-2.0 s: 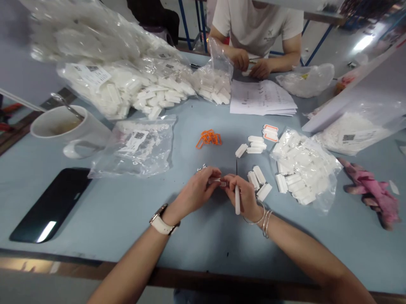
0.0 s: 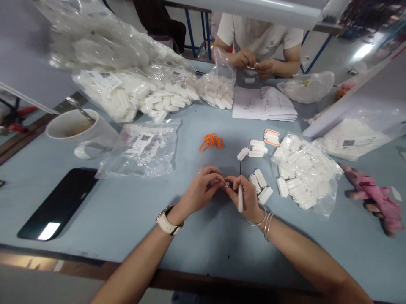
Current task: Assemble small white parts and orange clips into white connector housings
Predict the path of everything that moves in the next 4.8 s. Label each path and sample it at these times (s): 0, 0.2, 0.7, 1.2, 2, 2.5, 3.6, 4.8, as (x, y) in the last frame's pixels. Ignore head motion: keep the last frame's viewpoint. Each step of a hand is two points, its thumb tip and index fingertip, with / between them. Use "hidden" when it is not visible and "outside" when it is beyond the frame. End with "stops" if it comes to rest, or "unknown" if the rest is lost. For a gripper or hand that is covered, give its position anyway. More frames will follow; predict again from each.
left hand: (221, 182)/(224, 184) (220, 181)/(223, 183) (221, 180)/(223, 183) (218, 180)/(218, 175) (207, 172)/(207, 173) (204, 174)/(204, 178) (220, 186)/(225, 191) (221, 182)/(226, 180)

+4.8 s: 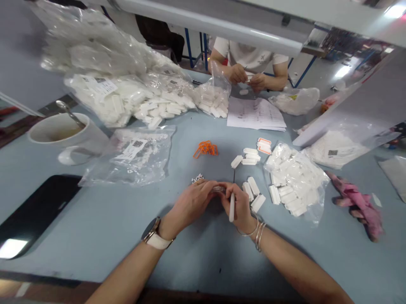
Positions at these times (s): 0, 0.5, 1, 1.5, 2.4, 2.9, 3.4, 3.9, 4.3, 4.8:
white-handled pick tool: (232, 203) (243, 197) (259, 159) (253, 149) (244, 151) (238, 147) (255, 147) (271, 147) (237, 188) (223, 199)
white connector housing with open slots: (218, 189) (218, 191) (218, 191) (218, 192) (218, 192) (218, 191) (218, 191) (218, 191) (215, 192) (210, 191)
white oblong connector housing: (237, 161) (237, 161) (237, 161) (237, 161) (233, 161) (229, 154) stops
left hand: (215, 190)/(219, 187) (215, 193)/(219, 187) (216, 194)/(220, 186) (216, 194)/(219, 187) (216, 194)/(220, 187) (217, 194)/(220, 187) (217, 194)/(220, 187) (217, 194)/(220, 187) (206, 186)/(210, 181) (202, 179)/(204, 179)
right hand: (222, 194)/(227, 199) (231, 185)/(227, 175) (253, 165)/(256, 159) (248, 150)/(251, 149) (237, 158)/(241, 154) (237, 149)/(236, 151) unknown

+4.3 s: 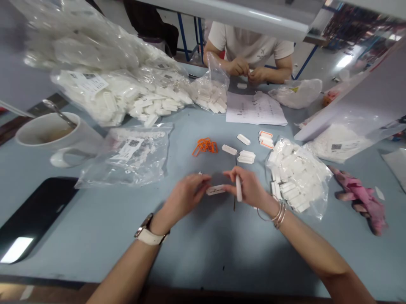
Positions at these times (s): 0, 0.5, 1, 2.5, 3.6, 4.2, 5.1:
white-handled pick tool: (239, 186) (224, 197) (228, 196) (226, 202) (225, 198) stops
left hand: (207, 184)/(210, 179) (202, 177)/(204, 177) (201, 177)/(202, 177) (212, 191)/(217, 191) (194, 179)/(193, 183) (193, 181)/(192, 186) (204, 185)/(206, 187)
right hand: (225, 187)/(234, 183) (217, 193)/(220, 196) (216, 193)/(223, 194) (219, 193)/(219, 199) (213, 197)/(221, 196) stops

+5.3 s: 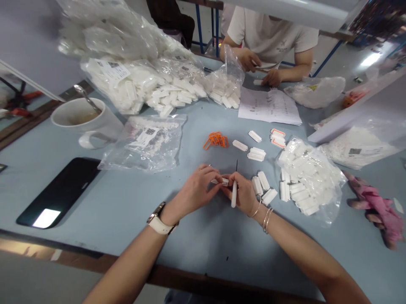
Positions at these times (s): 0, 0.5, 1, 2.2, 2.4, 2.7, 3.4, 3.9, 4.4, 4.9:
left hand: (219, 182)/(221, 184) (223, 184)/(225, 187) (223, 187)/(224, 176) (213, 175)/(215, 177) (217, 178)/(221, 180) (219, 180)/(222, 182) (221, 183)/(224, 183) (220, 182)/(225, 177) (221, 184)/(223, 169) (224, 185)/(223, 170)

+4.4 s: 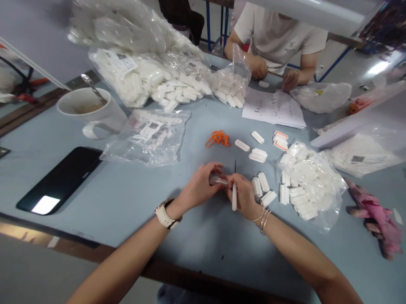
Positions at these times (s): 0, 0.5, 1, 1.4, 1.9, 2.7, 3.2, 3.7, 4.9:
white-handled pick tool: (234, 193) (237, 188) (240, 184) (258, 182) (253, 181) (248, 180) (256, 179) stops
left hand: (221, 183)/(223, 168) (224, 184)/(224, 170) (219, 177)/(216, 175) (221, 179)/(220, 178) (222, 179)/(220, 179) (222, 180)/(221, 181) stops

